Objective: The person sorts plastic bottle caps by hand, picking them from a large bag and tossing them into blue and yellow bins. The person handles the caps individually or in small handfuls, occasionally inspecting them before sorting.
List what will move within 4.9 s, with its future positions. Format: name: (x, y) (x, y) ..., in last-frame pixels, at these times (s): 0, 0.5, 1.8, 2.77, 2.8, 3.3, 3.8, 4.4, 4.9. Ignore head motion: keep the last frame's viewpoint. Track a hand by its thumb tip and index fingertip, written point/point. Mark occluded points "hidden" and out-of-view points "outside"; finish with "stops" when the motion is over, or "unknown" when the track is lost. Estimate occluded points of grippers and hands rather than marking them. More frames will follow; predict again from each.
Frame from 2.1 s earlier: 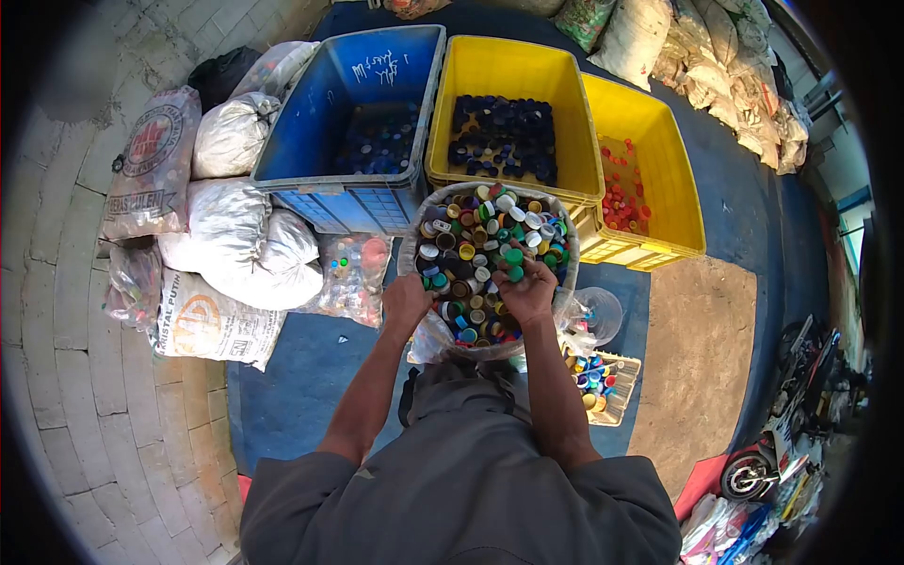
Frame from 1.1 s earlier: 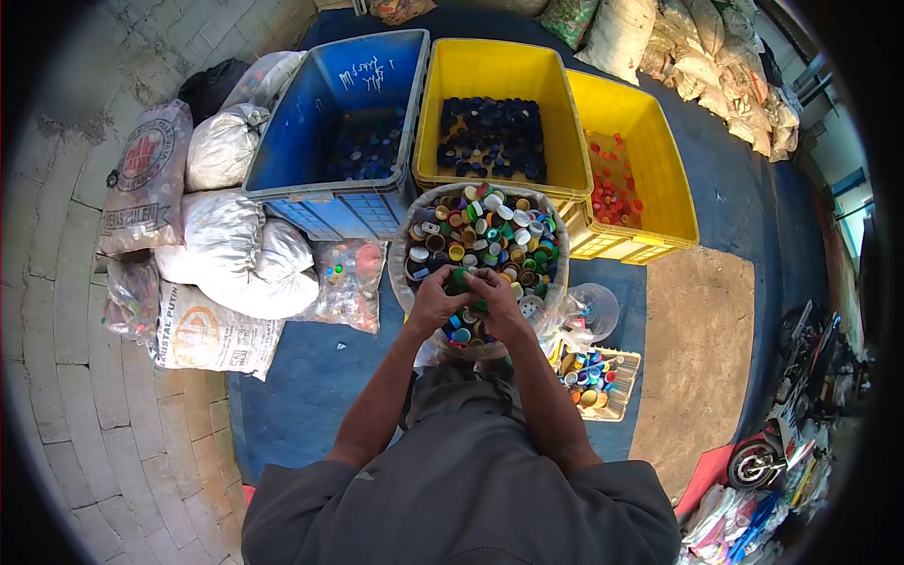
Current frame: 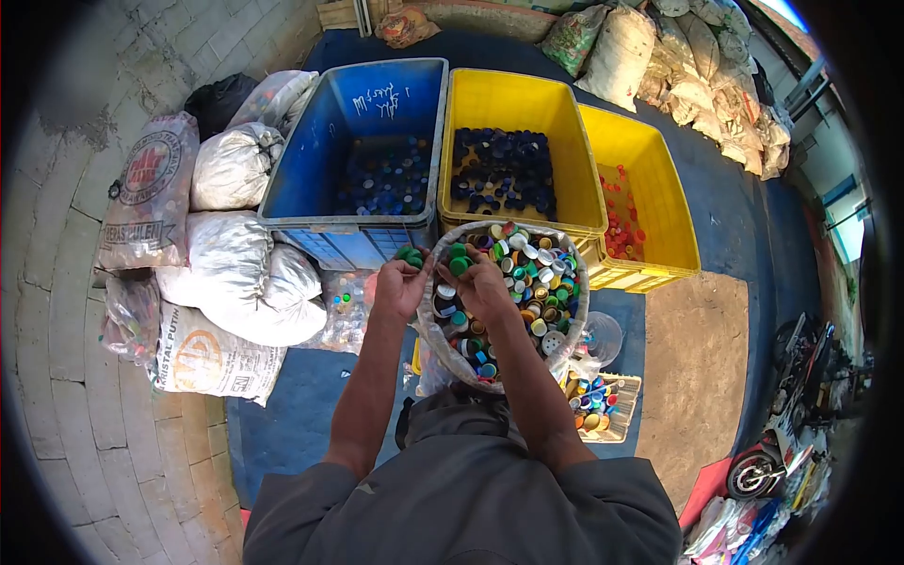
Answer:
handful of green bottle caps: (410, 257) (371, 188) hidden hidden hidden hidden hidden hidden hidden
handful of green bottle caps: (458, 258) (391, 186) hidden hidden hidden hidden hidden hidden hidden
handful of green bottle caps: hidden hidden hidden (437, 313) (438, 316) hidden hidden (490, 316) hidden
handful of green bottle caps: hidden hidden hidden hidden hidden (560, 275) (573, 321) (568, 310) (563, 300)
left hand: (413, 268)/(412, 247) (371, 199)/(380, 196) (479, 268)/(468, 240) (433, 302)/(440, 296) (433, 302)/(440, 298) (515, 310)/(506, 294) (526, 304)/(510, 286) (503, 323)/(488, 308) (497, 300)/(501, 315)
right hand: (459, 277)/(457, 246) (405, 188)/(404, 179) (548, 324)/(546, 311) (505, 257)/(498, 239) (504, 257)/(498, 240) (562, 281)/(559, 264) (577, 317)/(576, 308) (547, 304)/(556, 295) (548, 302)/(551, 290)

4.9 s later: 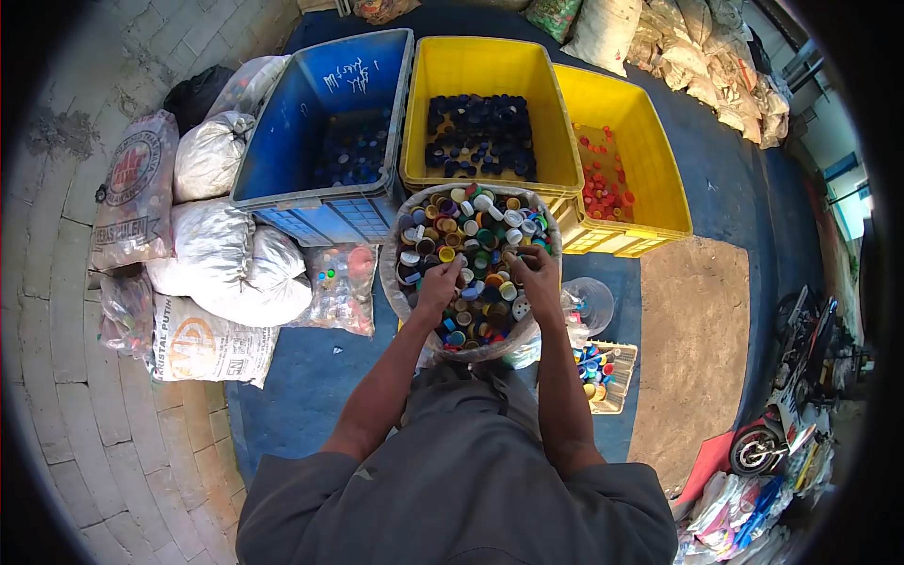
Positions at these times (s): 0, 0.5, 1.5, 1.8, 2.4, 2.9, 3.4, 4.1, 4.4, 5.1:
handful of green bottle caps: hidden hidden hidden (479, 274) (430, 291) (422, 286) (385, 251) hidden hidden hidden
handful of green bottle caps: (528, 261) (536, 297) (522, 302) (505, 298) (485, 288) (473, 285) (431, 252) (360, 161) hidden hidden
left hand: (459, 264)/(464, 280) (487, 260)/(480, 250) (479, 263)/(469, 253) (477, 270)/(477, 271) (429, 274)/(440, 263) (416, 274)/(420, 261) (370, 250)/(376, 231) (320, 160)/(337, 162) (384, 184)/(381, 179) (463, 199)/(476, 175)
right hand: (511, 263)/(516, 252) (546, 281)/(535, 278) (526, 284)/(520, 278) (502, 279)/(496, 268) (499, 276)/(478, 261) (474, 293)/(471, 257) (432, 267)/(429, 230) (358, 161)/(363, 152) (402, 247)/(400, 225) (480, 320)/(480, 300)

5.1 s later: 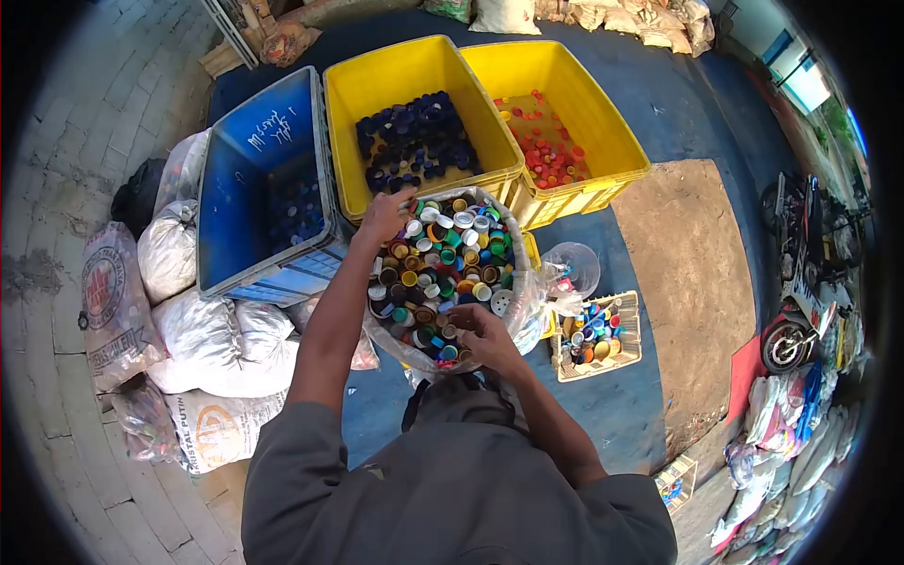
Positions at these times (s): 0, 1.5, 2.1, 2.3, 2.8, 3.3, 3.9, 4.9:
handful of white bottle caps: hidden hidden hidden hidden (424, 265) (405, 306) (412, 322) (443, 302)
left hand: (409, 218)/(413, 190) (414, 285)/(408, 253) (433, 277)/(438, 256) (432, 275)/(438, 260) (421, 270)/(419, 257) (394, 291)/(397, 289) (400, 306)/(404, 303) (451, 289)/(456, 286)
right hand: (460, 333)/(453, 313) (458, 293)/(450, 272) (485, 262)/(481, 271) (489, 264)/(480, 272) (478, 270)/(473, 270) (478, 276)/(473, 268) (480, 252)/(482, 250) (465, 300)/(467, 280)

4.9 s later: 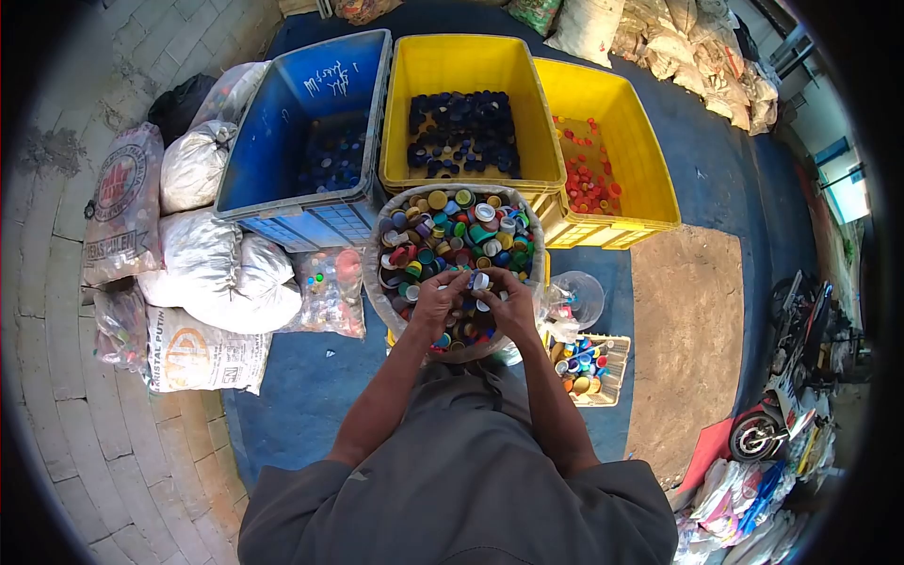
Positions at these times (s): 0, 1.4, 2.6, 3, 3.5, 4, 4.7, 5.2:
handful of white bottle caps: (455, 288) (440, 289) (396, 307) (386, 300) (373, 277) (349, 228) hidden hidden
handful of white bottle caps: (480, 287) (462, 289) hidden (437, 285) (429, 273) (387, 228) hidden hidden
left hand: (466, 277)/(471, 276) (449, 278)/(458, 287) (382, 287)/(398, 279) (370, 290)/(385, 272) (366, 294)/(367, 254) (339, 231)/(338, 215) (295, 177)/(312, 165) (399, 240)/(396, 226)
right hand: (476, 292)/(484, 273) (452, 307)/(460, 274) (440, 319)/(449, 302) (443, 289)/(440, 285) (436, 290)/(423, 252) (386, 243)/(379, 213) (382, 164)/(380, 151) (475, 273)/(474, 260)

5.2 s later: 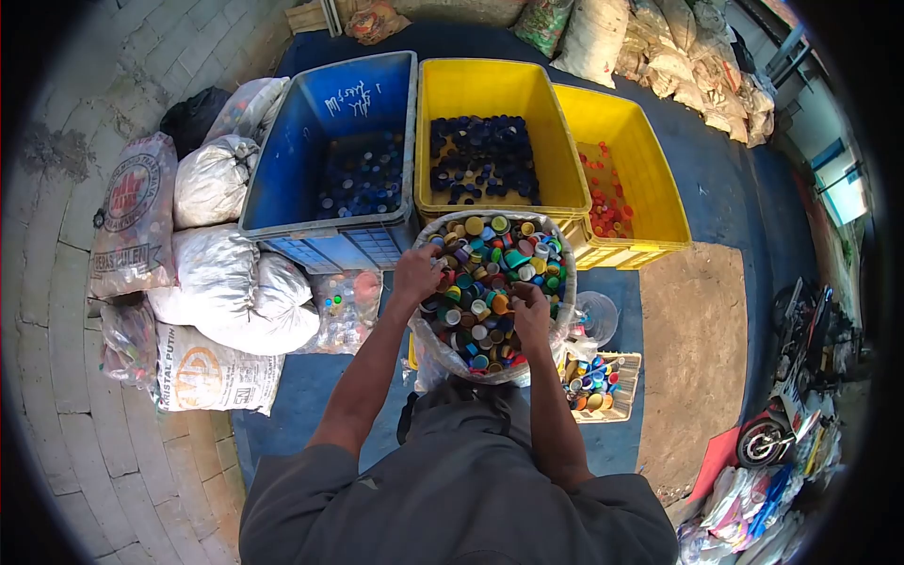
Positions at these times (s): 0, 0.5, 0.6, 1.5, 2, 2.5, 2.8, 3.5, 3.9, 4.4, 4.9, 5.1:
handful of white bottle caps: hidden (431, 262) (434, 265) (454, 296) (476, 326) (483, 323) (487, 322) (498, 317) (498, 323) (497, 330) (478, 341) (489, 317)
handful of white bottle caps: hidden hidden hidden hidden hidden (570, 325) (566, 316) (557, 292) (551, 279) (545, 265) (539, 264) (518, 299)
left hand: (440, 265)/(437, 251) (438, 264)/(434, 249) (421, 275)/(419, 267) (461, 302)/(437, 272) (481, 298)/(486, 302) (533, 273)/(519, 267) (526, 274)/(516, 266) (519, 319)/(511, 316) (526, 339)/(521, 329) (498, 325)/(501, 322) (475, 311)/(491, 321) (496, 305)/(504, 317)
right hand: (514, 297)/(513, 285) (536, 305)/(536, 294) (538, 302)/(537, 291) (539, 285)/(543, 274) (541, 276)/(542, 269) (576, 298)/(575, 301) (554, 292)/(555, 292) (527, 274)/(534, 269) (554, 283)/(550, 275) (546, 259)/(552, 260) (532, 272)/(535, 269) (510, 305)/(513, 304)

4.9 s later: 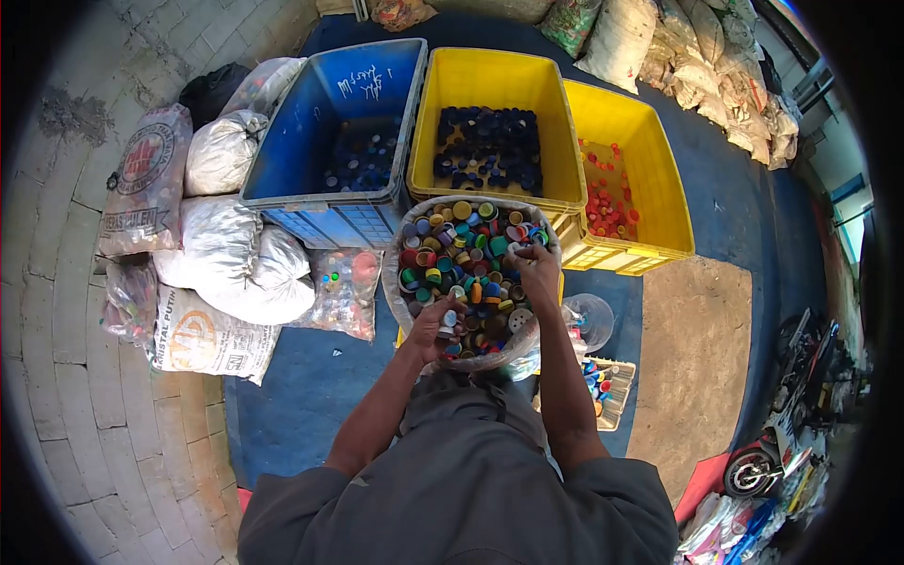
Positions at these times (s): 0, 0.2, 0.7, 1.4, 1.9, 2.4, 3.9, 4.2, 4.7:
handful of white bottle caps: (448, 323) (459, 300) hidden hidden (414, 326) (403, 333) (407, 307) (387, 284) (345, 174)
handful of white bottle caps: (520, 253) (492, 285) (542, 281) (558, 315) hidden hidden (461, 290) (434, 266) (379, 163)
white perforated round lid: (520, 321) (520, 321) (520, 321) (510, 317) (433, 305) (409, 315) (422, 284) (399, 260) (341, 165)
left hand: (447, 294)/(463, 305) (467, 288)/(477, 302) (478, 271)/(483, 278) (502, 320)/(490, 320) (419, 310)/(425, 293) (384, 302)/(406, 299) (394, 280)/(411, 266) (367, 263)/(385, 247) (326, 163)/(343, 154)
right hand: (512, 260)/(516, 258) (483, 291)/(486, 290) (553, 274)/(544, 264) (573, 290)/(559, 297) (506, 289)/(509, 286) (508, 277)/(510, 277) (476, 284)/(461, 262) (434, 280)/(432, 243) (385, 177)/(383, 180)

